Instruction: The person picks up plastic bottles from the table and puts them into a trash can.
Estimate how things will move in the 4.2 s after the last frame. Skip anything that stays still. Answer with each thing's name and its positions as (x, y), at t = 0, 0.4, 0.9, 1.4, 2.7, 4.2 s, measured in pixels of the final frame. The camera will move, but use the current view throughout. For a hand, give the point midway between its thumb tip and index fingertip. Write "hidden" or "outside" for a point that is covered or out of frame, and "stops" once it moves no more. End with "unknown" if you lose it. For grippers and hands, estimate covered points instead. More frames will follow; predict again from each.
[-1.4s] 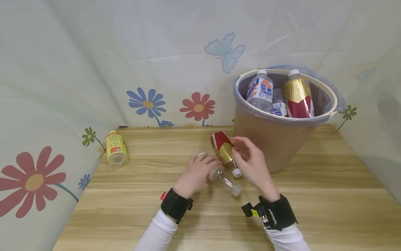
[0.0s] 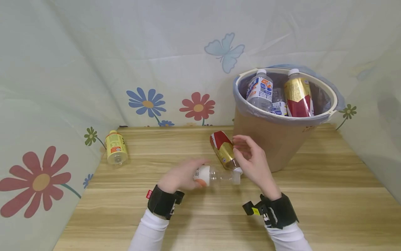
clear bottle with white peach label: (209, 176) (197, 158) (204, 140) (213, 142) (221, 151) (301, 60)
left hand: (211, 172) (199, 156) (206, 141) (212, 141) (211, 144) (220, 140)
right hand: (236, 143) (240, 139) (238, 138) (229, 140) (224, 144) (305, 52)

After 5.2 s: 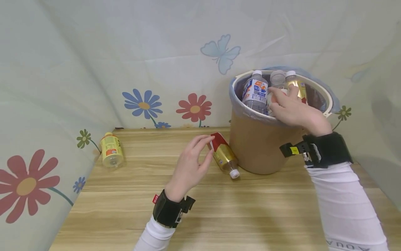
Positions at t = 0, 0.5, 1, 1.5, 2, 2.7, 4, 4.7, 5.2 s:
clear bottle with white peach label: (278, 91) (278, 96) (280, 99) stops
red and gold labeled bottle: (224, 153) (224, 153) (224, 153) (224, 153) (224, 153) (219, 151) (210, 166) (204, 167) (205, 150)
left hand: (216, 143) (211, 143) (203, 141) (203, 144) (207, 148) (203, 148) (191, 150) (190, 150) (192, 142)
right hand: (270, 96) (275, 91) (257, 118) (235, 143) (230, 146) (223, 157) (212, 164) (213, 170) (214, 156)

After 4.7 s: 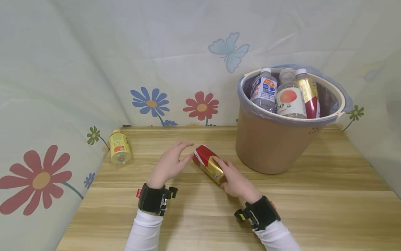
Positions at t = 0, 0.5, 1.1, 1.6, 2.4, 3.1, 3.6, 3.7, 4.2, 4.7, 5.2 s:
red and gold labeled bottle: (211, 166) (212, 148) (211, 143) (209, 144) (214, 150) (216, 154) (220, 151) (223, 150) (245, 124) (322, 57) (322, 86)
left hand: (197, 148) (199, 140) (212, 142) (210, 141) (213, 148) (213, 148) (209, 143) (209, 141) (222, 136) (222, 138) (223, 140)
right hand: (220, 169) (221, 155) (220, 153) (218, 152) (225, 145) (223, 147) (228, 143) (231, 141) (253, 115) (325, 53) (322, 70)

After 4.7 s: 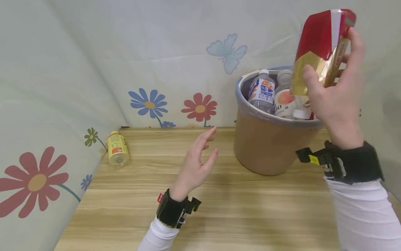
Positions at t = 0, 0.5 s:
red and gold labeled bottle: (318, 59) (319, 87)
right hand: (321, 54) (319, 71)

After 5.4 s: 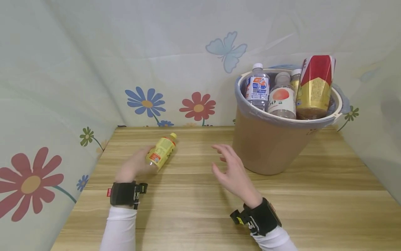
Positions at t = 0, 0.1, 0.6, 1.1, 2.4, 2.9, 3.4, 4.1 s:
yellow labeled bottle with yellow cap: (161, 153) (168, 157) (185, 167) (187, 166) (199, 146) (207, 147) (217, 154) (217, 158)
left hand: (160, 156) (166, 159) (191, 157) (194, 162) (201, 141) (206, 141) (207, 143) (203, 143)
right hand: (214, 154) (214, 154) (216, 153) (216, 153) (219, 145) stops

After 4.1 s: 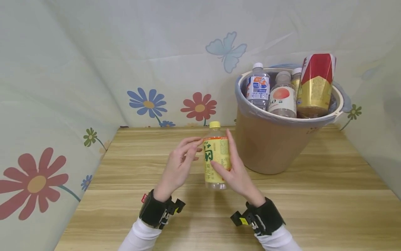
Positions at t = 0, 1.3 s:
yellow labeled bottle with yellow cap: (217, 157) (269, 75)
right hand: (222, 145) (268, 65)

